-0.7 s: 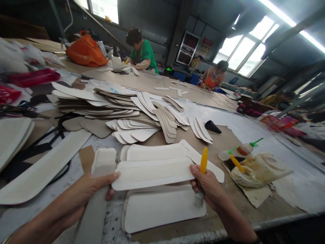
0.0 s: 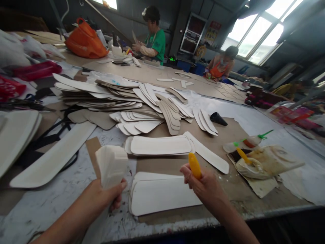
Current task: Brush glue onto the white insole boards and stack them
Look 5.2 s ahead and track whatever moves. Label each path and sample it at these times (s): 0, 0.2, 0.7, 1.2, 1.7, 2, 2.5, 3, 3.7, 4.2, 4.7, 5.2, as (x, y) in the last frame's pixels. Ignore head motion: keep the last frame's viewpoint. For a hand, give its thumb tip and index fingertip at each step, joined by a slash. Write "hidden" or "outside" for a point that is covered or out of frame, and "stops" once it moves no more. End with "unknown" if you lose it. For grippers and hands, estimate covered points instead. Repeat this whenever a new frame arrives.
yellow-handled glue brush: (196, 168) (197, 180) (176, 201) (201, 205) (190, 214) (193, 207) (141, 196) (149, 191) (188, 175) (152, 177) (146, 179) (142, 180)
bundle of thin white strips: (112, 171) (121, 186) (126, 190) (125, 190) (128, 189) (114, 188) (109, 207) (109, 205) (110, 204) (122, 179) (122, 177) (127, 174)
white insole board: (165, 195) (165, 195) (165, 195) (169, 204) (173, 203) (169, 209) stops
thin translucent white strip: hidden hidden hidden hidden hidden hidden hidden (127, 204) (172, 227) (178, 210) (166, 198) (167, 196)
left hand: (129, 182)/(126, 187) (135, 199)/(128, 210) (138, 207)/(135, 215) (139, 207)/(132, 222) (137, 206)/(132, 221) (132, 204)/(127, 217) (136, 231)/(137, 231) (138, 223)/(140, 216) (134, 207)/(131, 221) (137, 192)/(135, 197) (136, 191)/(135, 200) (141, 188)/(138, 193)
right hand: (184, 166)/(186, 177) (191, 174)/(177, 181) (166, 194)/(163, 197) (195, 196)/(191, 195) (166, 201)/(161, 203) (179, 198)/(170, 201) (120, 210)/(126, 217) (130, 200)/(134, 208) (167, 179)/(169, 187) (149, 191)/(157, 194) (147, 189)/(150, 191) (145, 190)/(147, 190)

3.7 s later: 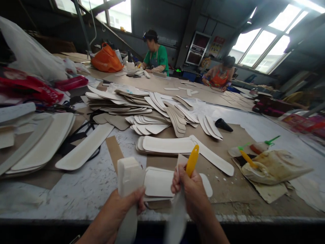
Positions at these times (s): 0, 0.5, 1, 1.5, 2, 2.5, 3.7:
yellow-handled glue brush: (191, 165) (160, 170) (155, 172) (151, 173) (201, 181) (176, 179) (154, 178)
bundle of thin white strips: (130, 182) (136, 168) (137, 166) (140, 165) (133, 169) (128, 170) (134, 168)
thin translucent white strip: (178, 203) (183, 197) (172, 190) (173, 189) (195, 188) (173, 193) (176, 200)
left hand: (148, 186)/(145, 198) (149, 179)/(146, 184) (148, 178)/(146, 186) (152, 177)/(148, 183) (147, 179)/(138, 191) (142, 167)/(138, 183) (145, 181)/(143, 187)
right hand: (174, 166)/(176, 175) (158, 181)/(165, 184) (156, 180)/(158, 183) (154, 181)/(156, 182) (198, 187)/(201, 193) (174, 191)/(176, 197) (159, 185)/(160, 188)

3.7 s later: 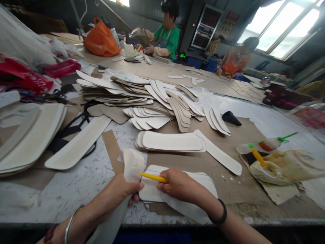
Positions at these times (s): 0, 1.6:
yellow-handled glue brush: (156, 178) (208, 189)
white insole board: (180, 188) (181, 196)
thin translucent white strip: (180, 205) (172, 191)
left hand: (145, 184)/(144, 188) (147, 183)/(136, 198)
right hand: (161, 186)/(162, 189) (209, 194)/(210, 198)

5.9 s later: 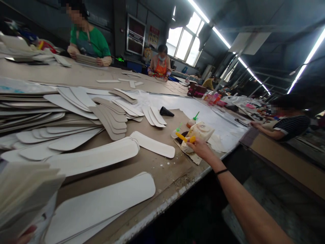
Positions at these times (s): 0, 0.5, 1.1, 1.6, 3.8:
yellow-handled glue brush: (190, 140) (207, 150) (105, 196) (102, 199) (67, 228)
bundle of thin white strips: hidden (33, 220) (24, 233) outside (50, 238)
right hand: (187, 142)/(186, 144) (194, 146)/(196, 153) (87, 197)/(97, 196) (82, 198)/(92, 200) outside

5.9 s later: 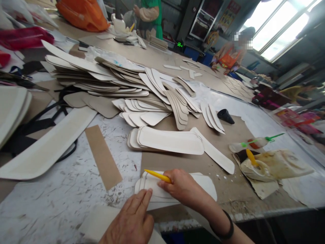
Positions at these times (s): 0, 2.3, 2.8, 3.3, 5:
yellow-handled glue brush: (160, 176) (204, 178) (206, 180) (230, 188) (225, 172)
bundle of thin white strips: (104, 226) (104, 226) (104, 226) (104, 226) (144, 219)
white insole board: (182, 186) (182, 186) (182, 186) (185, 192) (173, 144)
thin translucent white strip: (196, 213) (173, 187) (172, 187) (178, 187) hidden
right hand: (161, 182)/(164, 189) (205, 183)/(208, 184) (214, 184)/(212, 183) (218, 186)/(220, 194) (222, 159)/(203, 166)

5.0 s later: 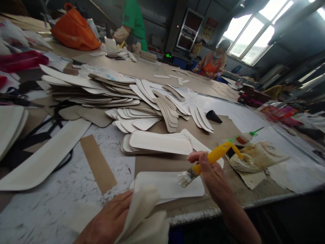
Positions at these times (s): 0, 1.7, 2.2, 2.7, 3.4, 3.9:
yellow-handled glue brush: (206, 163) (205, 194) (186, 191) (224, 193) (177, 192) (198, 199)
bundle of thin white strips: (140, 218) (143, 239) (143, 239) (116, 190) (134, 201) hidden
thin translucent white strip: hidden hidden hidden hidden (153, 198) (185, 201)
right hand: (201, 152)/(189, 161) (197, 186)/(194, 188) (181, 185)/(178, 187) (209, 186)/(202, 191) (162, 194)/(161, 199) (188, 193)/(184, 201)

